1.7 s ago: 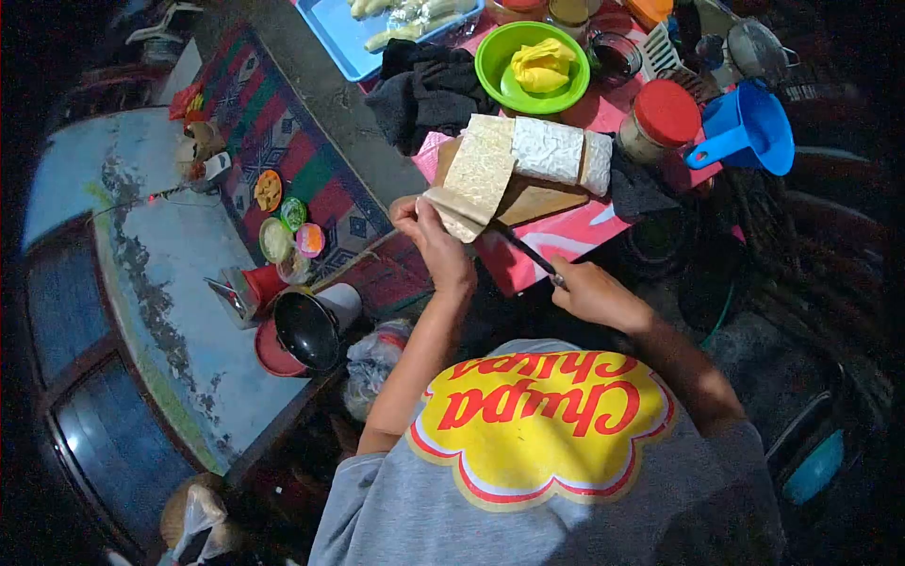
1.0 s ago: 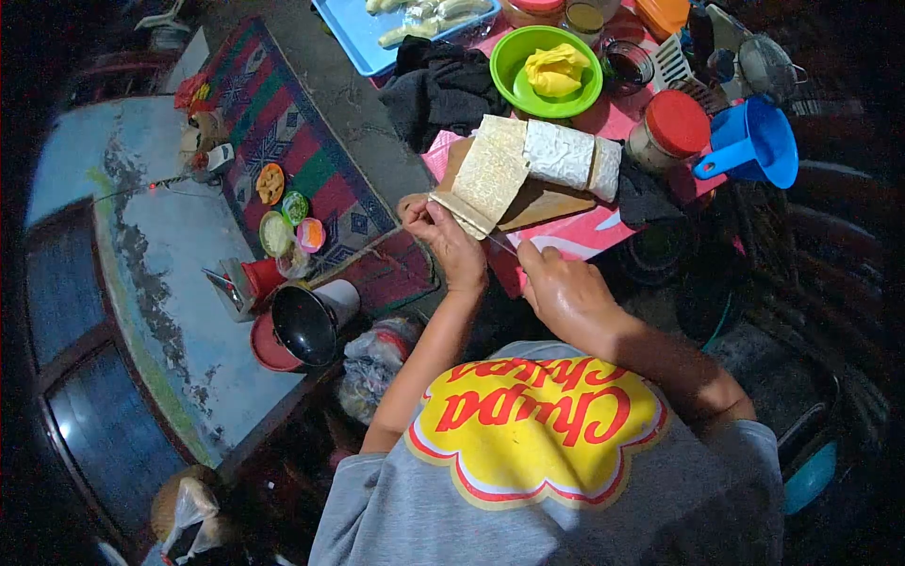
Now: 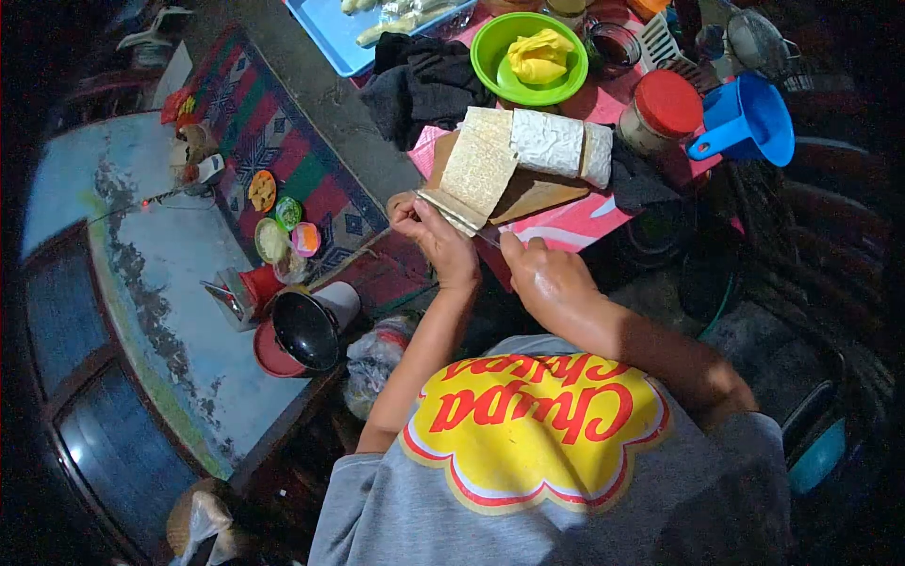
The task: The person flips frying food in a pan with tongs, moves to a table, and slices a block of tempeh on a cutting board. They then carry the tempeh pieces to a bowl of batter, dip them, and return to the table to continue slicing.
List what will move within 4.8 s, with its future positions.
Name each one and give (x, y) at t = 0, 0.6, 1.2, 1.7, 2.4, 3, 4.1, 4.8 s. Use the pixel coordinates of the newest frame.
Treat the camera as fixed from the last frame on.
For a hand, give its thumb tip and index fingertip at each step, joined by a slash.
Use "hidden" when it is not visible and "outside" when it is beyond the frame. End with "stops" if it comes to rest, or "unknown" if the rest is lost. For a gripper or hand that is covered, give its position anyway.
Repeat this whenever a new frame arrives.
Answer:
kitchen knife with dark blade: (488, 239) (486, 238) (490, 239) (484, 232) (515, 241) (497, 247) (488, 249) (483, 243)
sliced tempeh slab: (450, 211) (439, 208) (438, 209) (435, 206) (433, 205) (445, 219) stops
left hand: (418, 202)/(416, 202) (433, 189)/(422, 195) (440, 194)/(417, 196) (441, 192)/(417, 194) (437, 190)/(425, 190) (403, 208)/(426, 187) (405, 207)/(428, 184) (405, 207)/(432, 178)
right hand: (520, 262)/(518, 246) (518, 263)/(517, 246) (519, 258)/(518, 246) (514, 250)/(513, 237) (545, 271)/(544, 254) (531, 288)/(535, 264) (527, 272)/(524, 261) (515, 263)/(511, 251)

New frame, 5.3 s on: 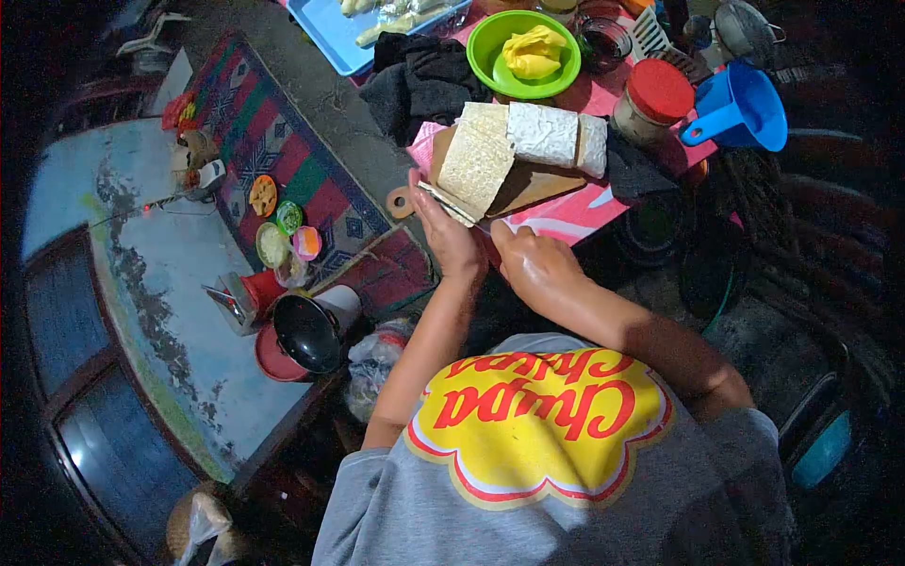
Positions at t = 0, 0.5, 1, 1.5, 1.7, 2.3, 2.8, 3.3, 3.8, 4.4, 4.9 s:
kitchen knife with dark blade: (482, 231) (485, 229) (485, 231) (488, 230) (483, 224) (486, 221) (518, 237) (502, 217) (490, 240) (487, 236) (486, 233)
left hand: (411, 194)/(420, 168) (414, 190)/(419, 169) (443, 182)/(414, 172) (449, 192)/(410, 179) (451, 194)/(410, 179) (451, 196)/(409, 181) (442, 186)/(405, 176) (404, 199)/(423, 175) (401, 203)/(428, 190) stops
right hand: (509, 258)/(513, 240) (515, 249)/(514, 239) (517, 251)/(515, 237) (516, 252)/(514, 233) (512, 247)/(510, 230) (511, 239)/(510, 230) (553, 274)/(550, 250) (542, 270)/(547, 244) (524, 274)/(524, 249) (527, 259)/(522, 243) (521, 253)/(518, 238)

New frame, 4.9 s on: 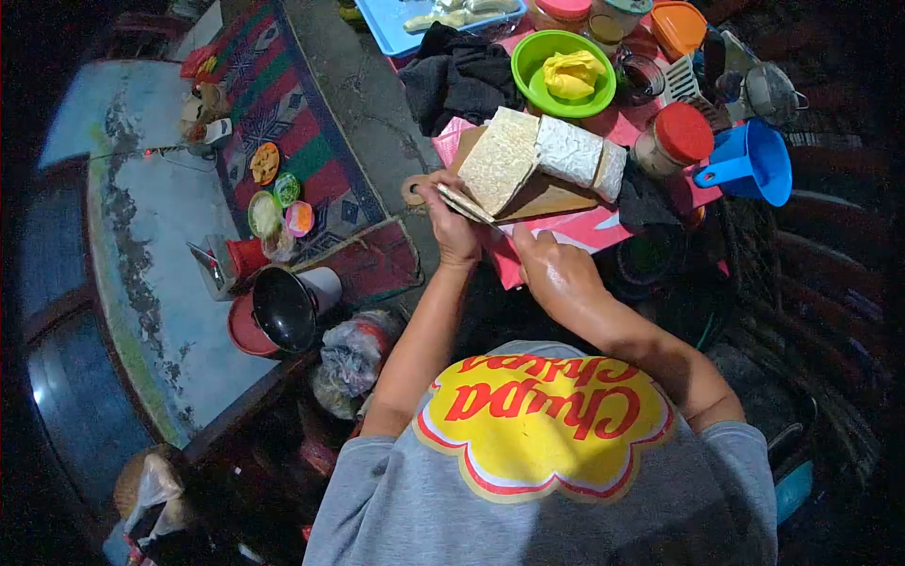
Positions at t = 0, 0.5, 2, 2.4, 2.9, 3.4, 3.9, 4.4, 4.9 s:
left hand: (423, 182)/(453, 184) (418, 181)/(453, 189) (460, 177)/(472, 170) (460, 180)/(459, 164) (457, 178)/(465, 173) (459, 181)/(463, 177) (466, 184)/(458, 175) (462, 186)/(452, 175) (467, 191)/(421, 171)

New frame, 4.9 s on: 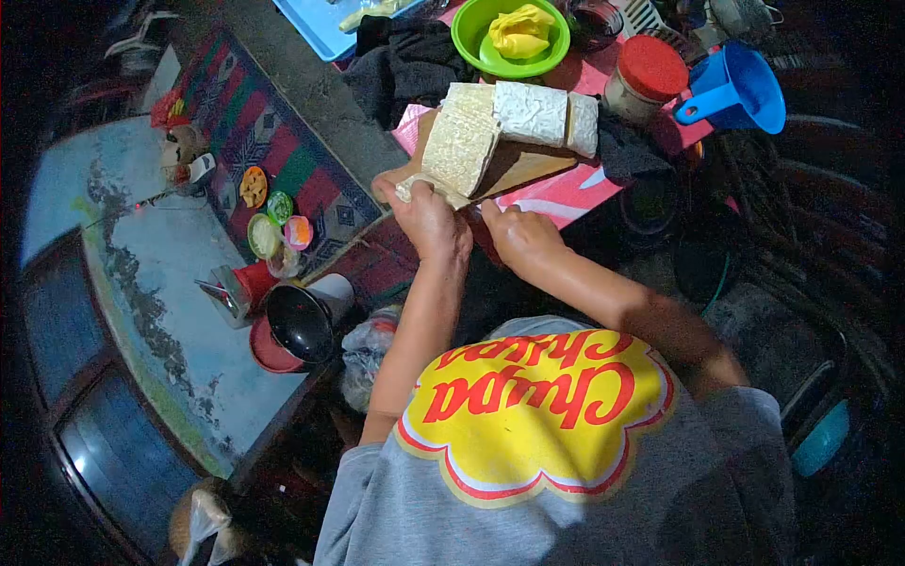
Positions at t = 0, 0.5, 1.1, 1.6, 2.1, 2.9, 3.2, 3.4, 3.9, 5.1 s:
kitchen knife with dark blade: (475, 207) (476, 204) (550, 212) (506, 122) (491, 115) (489, 94) (477, 78) (408, 123) (218, 323) (224, 431)
sliced tempeh slab: (434, 188) (432, 189) (450, 150) (444, 143) (412, 145) (397, 131) (378, 140) (326, 258) (252, 451) (250, 493)
light blue batter bowl with orange ladle: hidden hidden hidden hidden hidden hidden hidden (421, 483) (421, 483) (399, 500)
left hand: (428, 180)/(381, 169) (427, 178)/(385, 167) (398, 127)/(406, 138) (434, 141)/(432, 115) (433, 160)/(439, 121) (437, 178)/(412, 117) (443, 176)/(401, 116) (411, 231)/(383, 181) (246, 417)/(252, 375) (459, 525)/(456, 531)
right hand: (501, 226)/(500, 216) (501, 221)/(498, 207) (577, 259)/(575, 234) (470, 170)/(486, 164) (448, 168)/(465, 157) (450, 168)/(468, 112) (458, 163)/(464, 114) (430, 188)/(430, 151) (264, 343)/(262, 297) (241, 444)/(271, 412)

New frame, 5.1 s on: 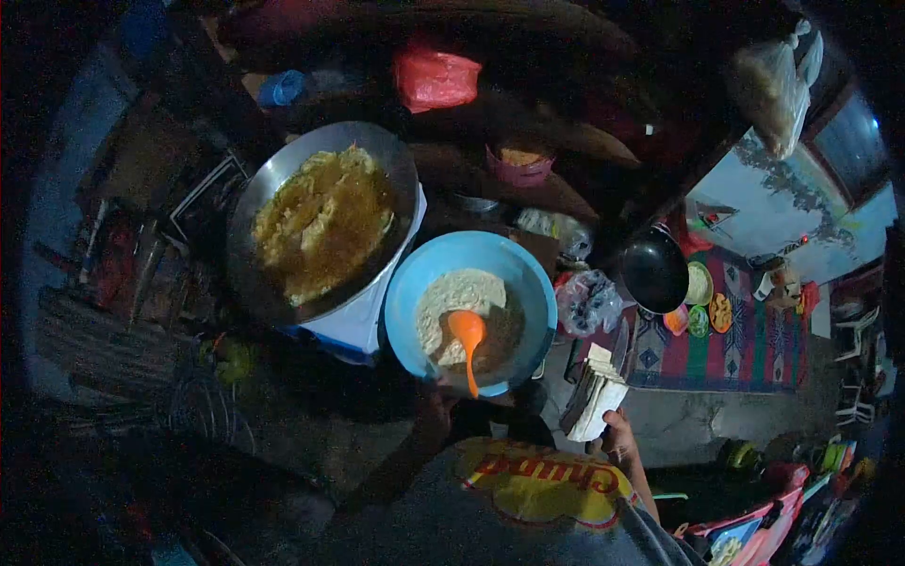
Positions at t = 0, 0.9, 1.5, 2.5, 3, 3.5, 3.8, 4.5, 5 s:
kitchen knife with dark blade: (624, 361) (619, 338) (618, 337) (565, 324) (536, 316) (571, 418) (591, 435) (545, 544) (532, 528)
sliced tempeh slab: (594, 399) (602, 385) (603, 384) (471, 332) (459, 285) (459, 285) (459, 285) hidden hidden
light blue batter bowl with orange ladle: (471, 313) (469, 172) (439, 144) (446, 153) (446, 153) (446, 153) (446, 153) hidden hidden
left hand: (455, 397)/(445, 381) (451, 228)/(454, 225) (444, 174)/(446, 172) (467, 360)/(466, 345) (490, 338)/(492, 338) (482, 324)/(490, 331) (537, 307)/(534, 281) (582, 515)/(595, 526) (564, 517)/(571, 533)
right hand: (607, 413)/(599, 400) (612, 396)/(604, 376) (607, 396)/(606, 378) (479, 335)/(481, 321) (531, 356)/(535, 341) (552, 444)/(559, 440) (558, 439)/(569, 438) (539, 527)/(538, 531) (532, 507)/(530, 510)

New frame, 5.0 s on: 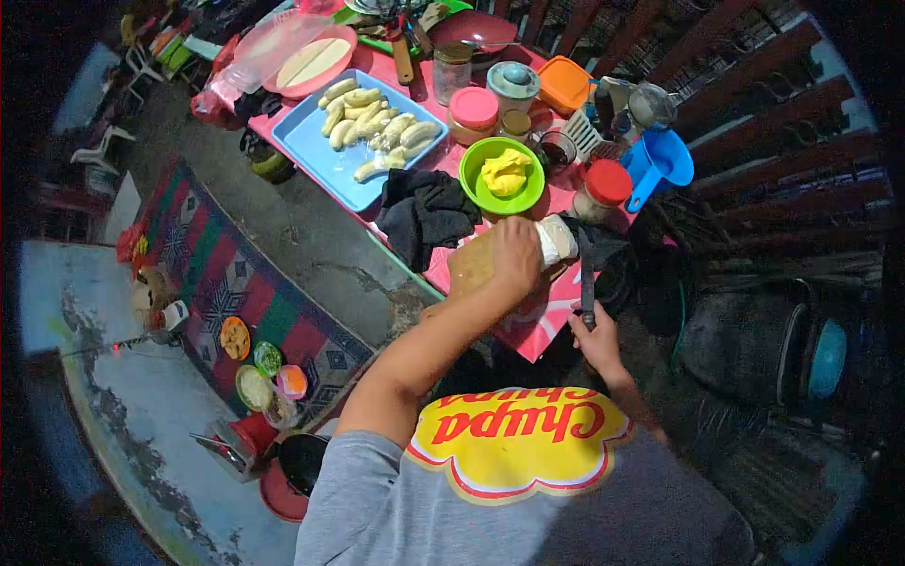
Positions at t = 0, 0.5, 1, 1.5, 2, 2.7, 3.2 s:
kitchen knife with dark blade: (587, 279) (541, 236) (559, 225) (551, 216) (524, 233) (568, 195) (478, 258)
large white tempeh block: (544, 243) (493, 268) (501, 285) (507, 294) (514, 296) (475, 247) (459, 303)
small white tempeh piece: (563, 238) (528, 263) (528, 250) (529, 253) (537, 266) (562, 231) (568, 238)
left hand: (530, 259)/(533, 223) (500, 274)/(493, 258) (514, 283)/(514, 285) (514, 306)/(512, 292) (512, 304)/(508, 296) (440, 246)/(478, 235) (446, 284)/(468, 278)
right hand: (571, 317)/(574, 308) (524, 290)/(543, 246) (528, 266)/(539, 244) (531, 259)/(532, 247) (533, 293)/(523, 249) (559, 234)/(571, 212) (487, 308)/(483, 288)

